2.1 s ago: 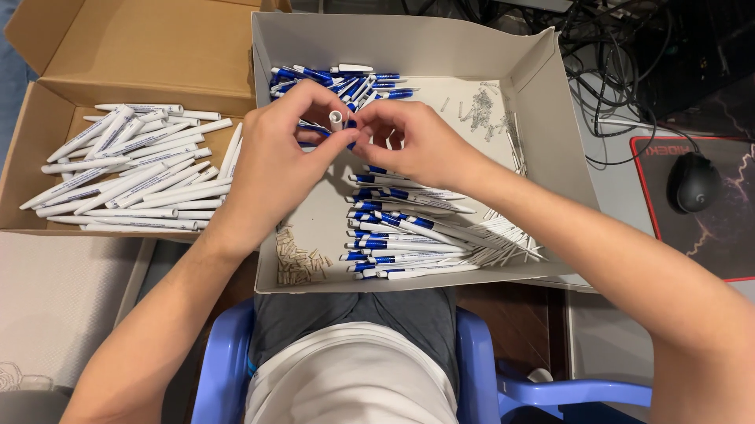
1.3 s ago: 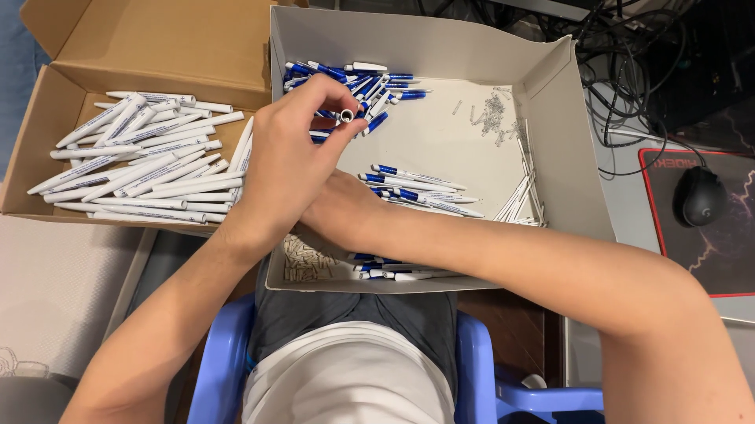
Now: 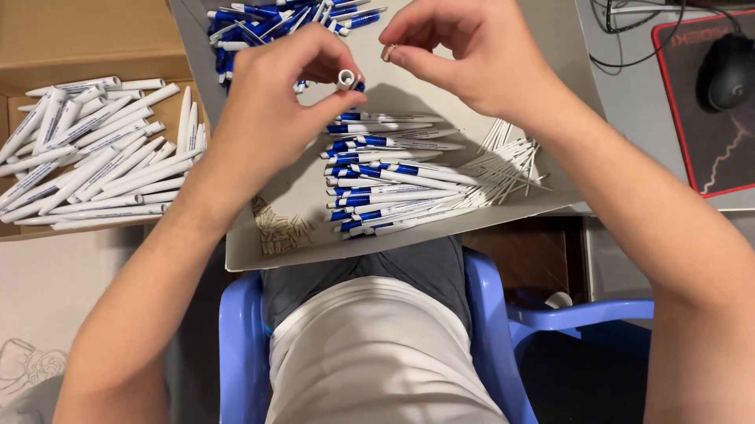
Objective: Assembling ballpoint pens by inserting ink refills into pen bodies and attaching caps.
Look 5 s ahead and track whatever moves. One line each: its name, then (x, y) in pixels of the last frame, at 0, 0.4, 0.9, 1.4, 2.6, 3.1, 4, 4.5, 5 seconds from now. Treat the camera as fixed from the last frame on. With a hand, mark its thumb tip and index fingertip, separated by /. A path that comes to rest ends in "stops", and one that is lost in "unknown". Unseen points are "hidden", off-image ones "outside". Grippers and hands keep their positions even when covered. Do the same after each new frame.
white pen barrel: (346, 80) (351, 85) (352, 84) (352, 75) (345, 74) (350, 77) (340, 83) (348, 92) (347, 99)
blue pen cap with white clip: (359, 87) (364, 102) (363, 107) (368, 90) (399, 61) (398, 63) (392, 72) (394, 84) (391, 87)
small beige click insert: (388, 53) (366, 86) hidden hidden hidden hidden hidden hidden hidden
left hand: (366, 94)/(353, 79) (373, 109)/(350, 83) (376, 109)/(350, 83) (370, 92)/(357, 77) (353, 79)/(366, 64) (349, 86)/(362, 70) (349, 88)/(363, 71) (358, 96)/(372, 85) (372, 115)/(374, 93)
right hand: (389, 54)/(386, 40) (369, 83)/(378, 86) (373, 91)/(372, 92) (368, 120)/(367, 85) (404, 66)/(384, 52) (405, 67)/(384, 54) (390, 80)/(379, 64) (396, 87)/(380, 80) (404, 87)/(409, 102)

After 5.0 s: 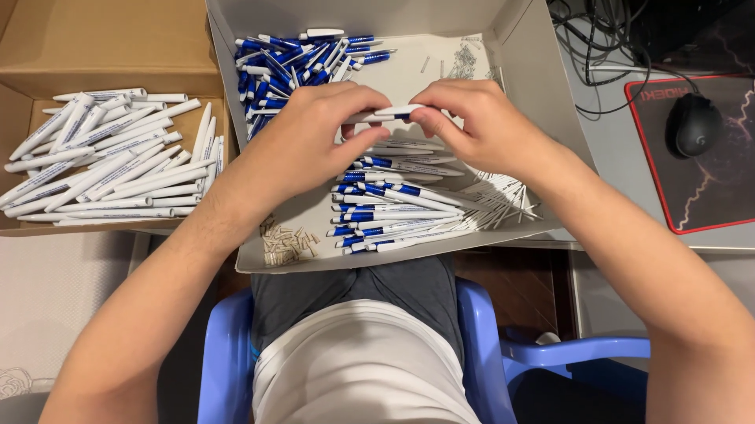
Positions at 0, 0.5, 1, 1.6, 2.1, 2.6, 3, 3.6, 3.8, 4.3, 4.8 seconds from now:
left hand: (387, 133)/(389, 115) (380, 119)/(388, 116) (380, 125)/(379, 118) (380, 129)/(384, 115) (383, 131)/(390, 111) (385, 132)/(385, 117) (384, 132)/(388, 110) (388, 137)/(384, 119) (383, 134)/(385, 117) (385, 140)/(385, 123) (384, 140)/(390, 111)
right hand: (415, 113)/(418, 127) (411, 120)/(411, 108) (414, 116)/(412, 119) (414, 115)/(413, 123) (415, 114)/(422, 130) (412, 120)/(421, 130) (410, 126)/(410, 113) (409, 126)/(408, 116) (415, 118)/(416, 128) (414, 122)/(423, 138) (410, 129)/(414, 121)

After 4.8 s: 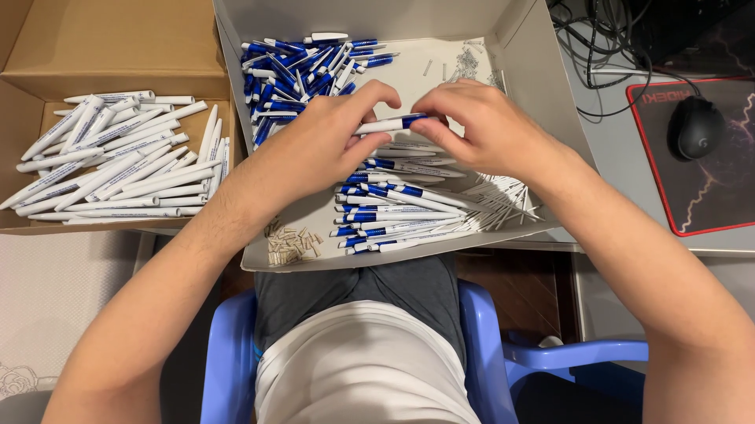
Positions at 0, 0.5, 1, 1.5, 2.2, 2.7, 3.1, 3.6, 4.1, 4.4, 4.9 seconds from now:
white pen barrel: (376, 126) (377, 124) (383, 122) (398, 128) (412, 176) (420, 204) stops
blue pen cap with white clip: (415, 120) (420, 115) (415, 113) (428, 56) (371, 198) stops
thin white ink refill: hidden hidden hidden hidden hidden hidden hidden hidden (447, 67) (424, 89) (454, 80)
blue pen cap with white clip: hidden hidden hidden hidden (296, 122) (296, 122) (302, 128) (304, 132) (310, 133) (309, 133) (306, 169)
left hand: (387, 139)/(393, 111) (377, 139)/(393, 118) (382, 132)/(388, 136) (408, 135)/(393, 153) (251, 119)/(263, 129) (264, 117)/(271, 115) (265, 117)/(276, 109) (276, 134)/(284, 105) (282, 125)/(292, 114) (280, 127)/(287, 120) (398, 135)/(380, 101)
right hand: (413, 128)/(417, 121) (414, 124)/(417, 111) (424, 106)/(432, 117) (410, 83)/(409, 9) (392, 224)/(378, 203) (429, 154)/(424, 145) (501, 159)/(497, 161) (502, 145)/(492, 142) (463, 66)/(451, 68) (453, 74)/(432, 73) (403, 100)/(405, 102)

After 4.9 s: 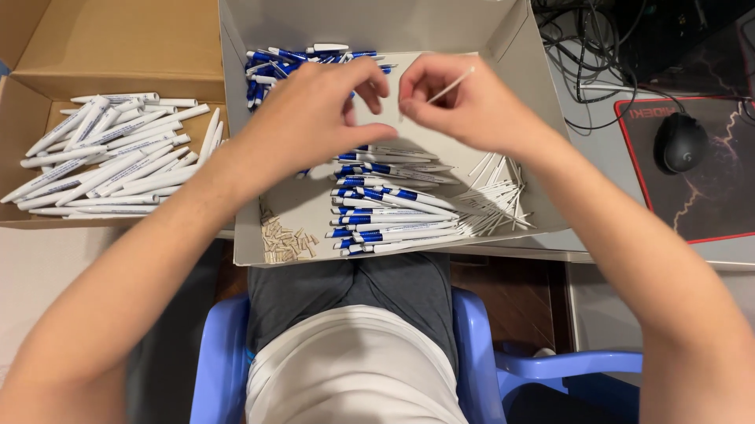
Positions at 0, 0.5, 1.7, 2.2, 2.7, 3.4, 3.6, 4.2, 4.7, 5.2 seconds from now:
thin white ink refill: (449, 87) (436, 108) (423, 103) (423, 111) (425, 117) (409, 95) (407, 92) (411, 102) (415, 89) (416, 93)
small metal spring: (401, 118) (387, 121) (370, 106) (385, 117) (387, 123) (370, 100) (369, 91) (375, 103) (380, 94) (392, 109)
white pen barrel: (178, 117) (178, 117) (178, 117) (178, 117) (178, 117) (178, 117) (178, 117) (189, 110) (187, 50) (357, 139)
left hand: (396, 138)/(380, 106) (392, 138)/(382, 122) (359, 109)/(358, 115) (375, 123)/(372, 122) (382, 123)/(386, 114) (272, 34)/(269, 35) (179, 90)/(173, 89) (186, 118)/(181, 109) (187, 49)/(172, 39) (359, 145)/(350, 137)
right hand: (401, 105)/(403, 107) (388, 121)/(388, 128) (410, 105)/(408, 109) (403, 119)/(406, 120) (393, 123)/(410, 138) (412, 95)/(398, 99) (412, 93)/(400, 101) (420, 106)/(412, 111) (426, 91)/(420, 97) (441, 77)/(430, 88)

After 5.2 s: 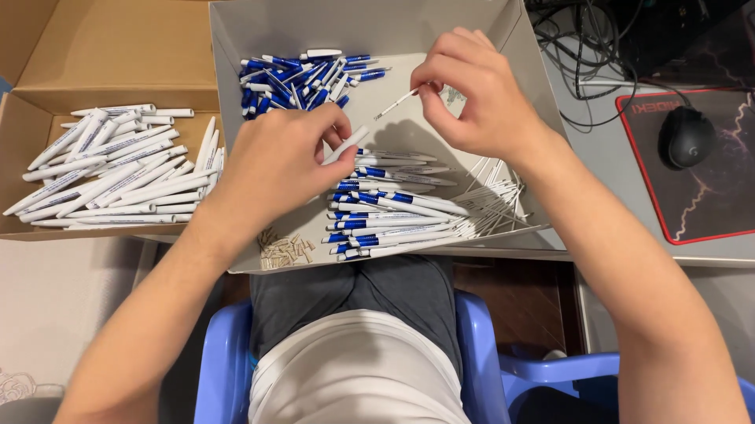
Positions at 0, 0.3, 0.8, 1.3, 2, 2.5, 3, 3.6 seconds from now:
thin white ink refill: (403, 99) (389, 117) (387, 140) (387, 143) hidden hidden hidden hidden
white pen barrel: (344, 146) (341, 152) (358, 161) (361, 156) (314, 115) (258, 81) (259, 93) (266, 104)
blue pen cap with white clip: hidden hidden hidden hidden hidden (299, 170) (309, 130) (300, 122)
left hand: (349, 152)/(340, 144) (348, 159)/(339, 153) (358, 171)/(353, 162) (356, 170)/(365, 151) (318, 129)/(314, 115) (276, 93)/(267, 78) (275, 101)/(284, 104) (307, 129)/(283, 121)
right hand: (428, 81)/(417, 93) (413, 98)/(402, 105) (388, 141)/(377, 138) (384, 157)/(376, 142) (364, 140)/(368, 145) (319, 167)/(294, 162) (326, 130)/(322, 126) (330, 157)/(340, 157)

